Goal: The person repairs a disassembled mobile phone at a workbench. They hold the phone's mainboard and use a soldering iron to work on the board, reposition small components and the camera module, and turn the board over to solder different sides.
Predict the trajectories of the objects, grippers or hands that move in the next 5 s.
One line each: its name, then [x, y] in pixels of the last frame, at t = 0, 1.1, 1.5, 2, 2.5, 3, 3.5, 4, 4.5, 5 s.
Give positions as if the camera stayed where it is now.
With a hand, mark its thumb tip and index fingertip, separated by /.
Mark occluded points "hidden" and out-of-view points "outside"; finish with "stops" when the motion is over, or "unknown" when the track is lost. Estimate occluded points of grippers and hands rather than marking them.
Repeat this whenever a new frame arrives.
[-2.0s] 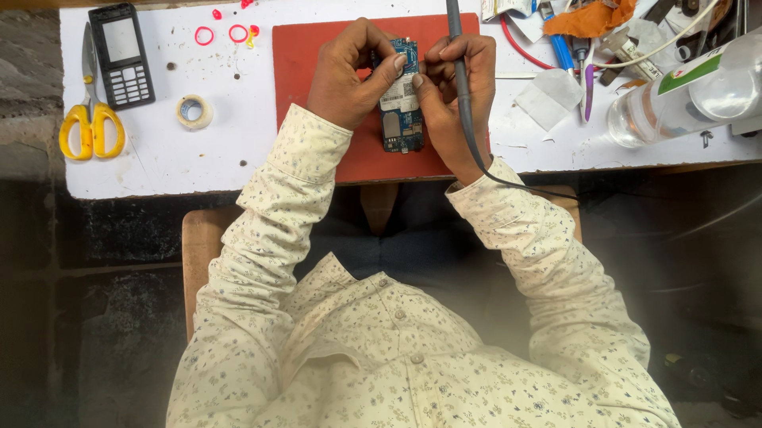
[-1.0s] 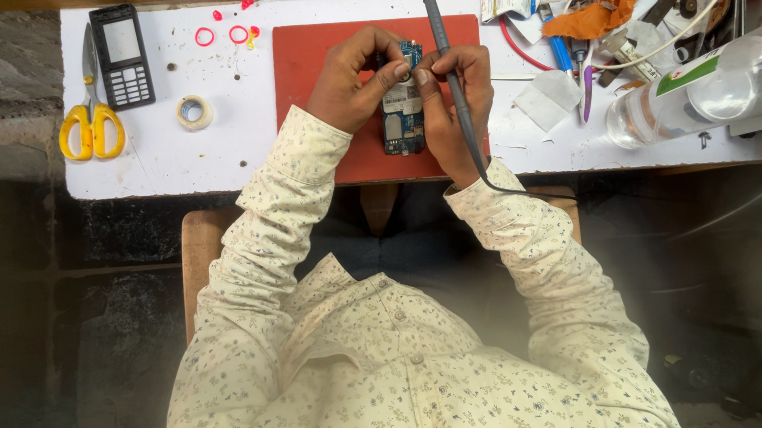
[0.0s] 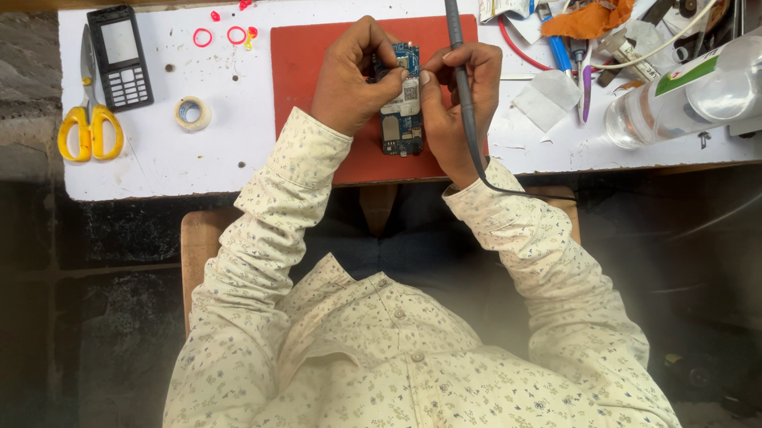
left hand: [403, 72]/[384, 64] [394, 67]/[399, 42] [397, 69]/[407, 43] [402, 64]/[408, 41] [402, 65]/[407, 45] [402, 63]/[408, 43] [403, 67]/[403, 35] [408, 73]/[410, 36] [414, 76]/[416, 37] [414, 80]/[417, 36]

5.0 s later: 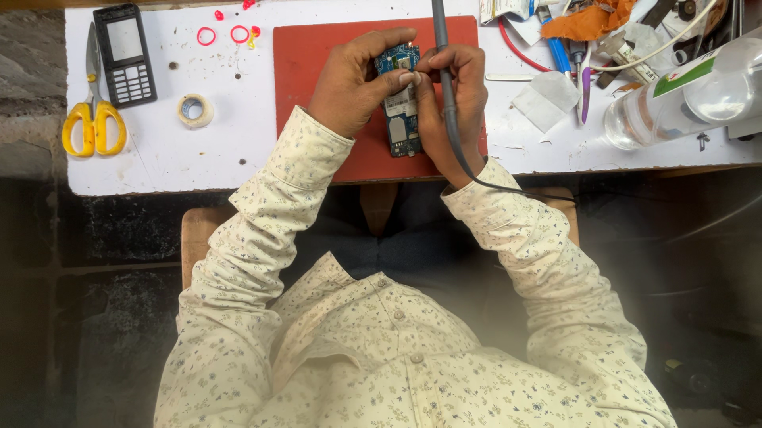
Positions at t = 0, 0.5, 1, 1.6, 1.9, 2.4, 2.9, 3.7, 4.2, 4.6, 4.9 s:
grey soldering iron: [446, 78] [456, 73] [449, 75] [444, 75] [446, 77] [452, 65] [456, 64] [451, 70] stops
left hand: [411, 78]/[414, 34] [403, 67]/[406, 34] [393, 58]/[405, 24] [329, 216]/[317, 215] [289, 326]/[281, 328] [297, 335]/[289, 336] [386, 120]/[361, 86] [394, 72]/[384, 60] [400, 60]/[384, 53] [401, 59]/[385, 53] [401, 56]/[375, 48]
right hand: [415, 68]/[434, 60] [420, 72]/[442, 52] [405, 78]/[434, 51] [403, 83]/[432, 56] [406, 93]/[436, 66] [411, 89]/[442, 64] [413, 83]/[446, 59] [409, 79]/[439, 57] stops

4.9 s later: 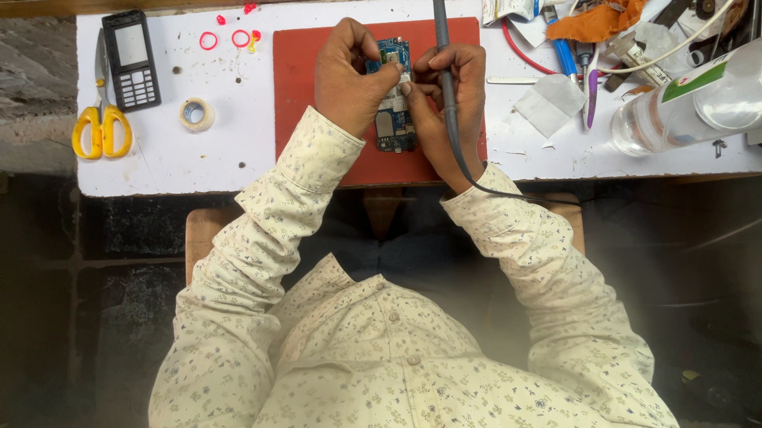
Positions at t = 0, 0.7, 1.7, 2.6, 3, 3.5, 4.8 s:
blue phone mainboard: [392, 95] [391, 98] [387, 100] [369, 91] stops
grey soldering iron: [446, 77] [446, 77] [455, 74] [469, 98] stops
left hand: [398, 60]/[372, 53] [397, 60]/[372, 26] [389, 71]/[387, 54] [371, 56]/[369, 40] stops
right hand: [404, 78]/[433, 53] [403, 81]/[433, 55] [430, 71]/[437, 52] [445, 87]/[447, 78] stops

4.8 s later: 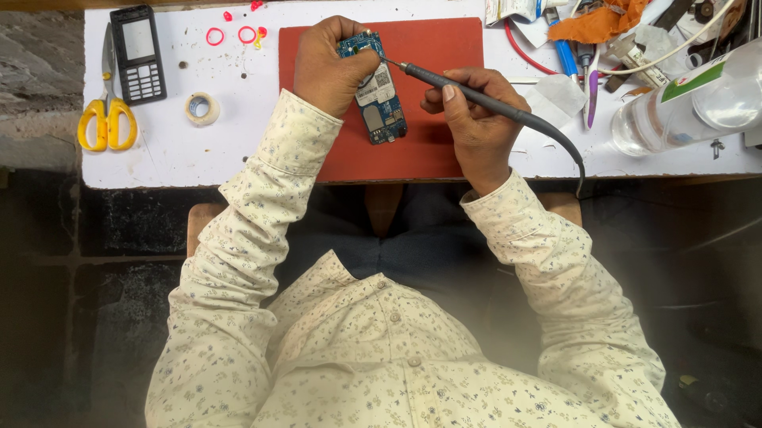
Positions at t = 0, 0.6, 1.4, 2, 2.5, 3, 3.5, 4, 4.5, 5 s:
blue phone mainboard: [373, 88] [374, 89] [375, 88] [375, 88] [375, 88] [374, 88] [375, 88] [383, 104] [395, 112] [395, 114]
small oval phone speaker: hidden hidden hidden hidden [364, 77] [363, 77] [364, 77] [371, 92] [385, 91] [381, 98]
left hand: [375, 54]/[375, 38] [376, 55]/[374, 41] [377, 54]/[375, 39] [377, 54]/[375, 41] [377, 54]/[375, 40] [374, 55]/[372, 40] [370, 50]/[371, 38] [383, 85]/[377, 53] [392, 102]/[370, 81] [393, 111]/[379, 88]
right hand: [449, 84]/[448, 78] [449, 85]/[447, 78] [449, 84]/[449, 77] [450, 84]/[449, 78] [458, 84]/[458, 76] [459, 83]/[460, 74] [459, 82]/[460, 74] [463, 80]/[466, 72] [469, 82]/[472, 71] [463, 81]/[465, 65]

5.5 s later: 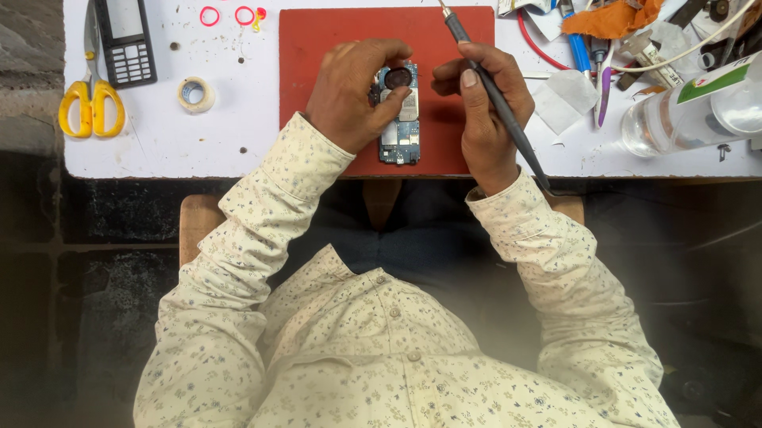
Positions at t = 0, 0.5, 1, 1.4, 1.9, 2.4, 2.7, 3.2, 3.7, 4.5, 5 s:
grey soldering iron: [483, 74] [475, 82] [482, 75] [475, 79] [492, 71] [530, 170] [526, 180] [523, 184] stops
small oval phone speaker: [398, 78] [411, 87] [402, 86] [406, 90] [404, 105] hidden hidden hidden hidden hidden hidden
left hand: [405, 91]/[405, 52] [412, 98]/[426, 62] [414, 97]/[409, 58] [416, 103]/[416, 64] [417, 116]/[411, 101] [437, 147]/[431, 139] stops
right hand: [469, 72]/[464, 51] [435, 87]/[455, 65] [445, 80]/[467, 62] [440, 87]/[461, 63] [467, 73]/[479, 53] [512, 159]/[513, 141] [503, 165]/[506, 151] [500, 165]/[505, 151] [500, 164]/[504, 150] [498, 161]/[502, 151] [495, 162]/[499, 156]

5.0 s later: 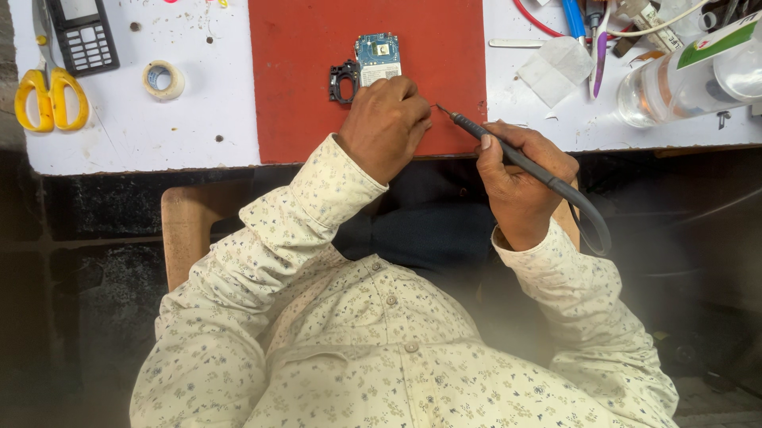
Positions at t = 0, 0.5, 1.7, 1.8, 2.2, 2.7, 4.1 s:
grey soldering iron: [512, 153] [518, 148] [521, 144] [521, 144] [551, 144] [524, 112] [496, 112]
small oval phone speaker: hidden hidden hidden hidden [377, 89] [383, 68] [382, 75]
left hand: [429, 119]/[422, 114] [424, 122]/[417, 115] [427, 120]/[420, 115] [427, 121]/[420, 116] [385, 101]/[376, 88] [385, 87]/[380, 72] [384, 94]/[380, 77]
right hand: [488, 133]/[492, 127] [493, 127]/[496, 122] [505, 126]/[504, 123] [505, 128]/[505, 124] [545, 126]/[535, 112] [498, 111]/[509, 92] [460, 103]/[469, 89]

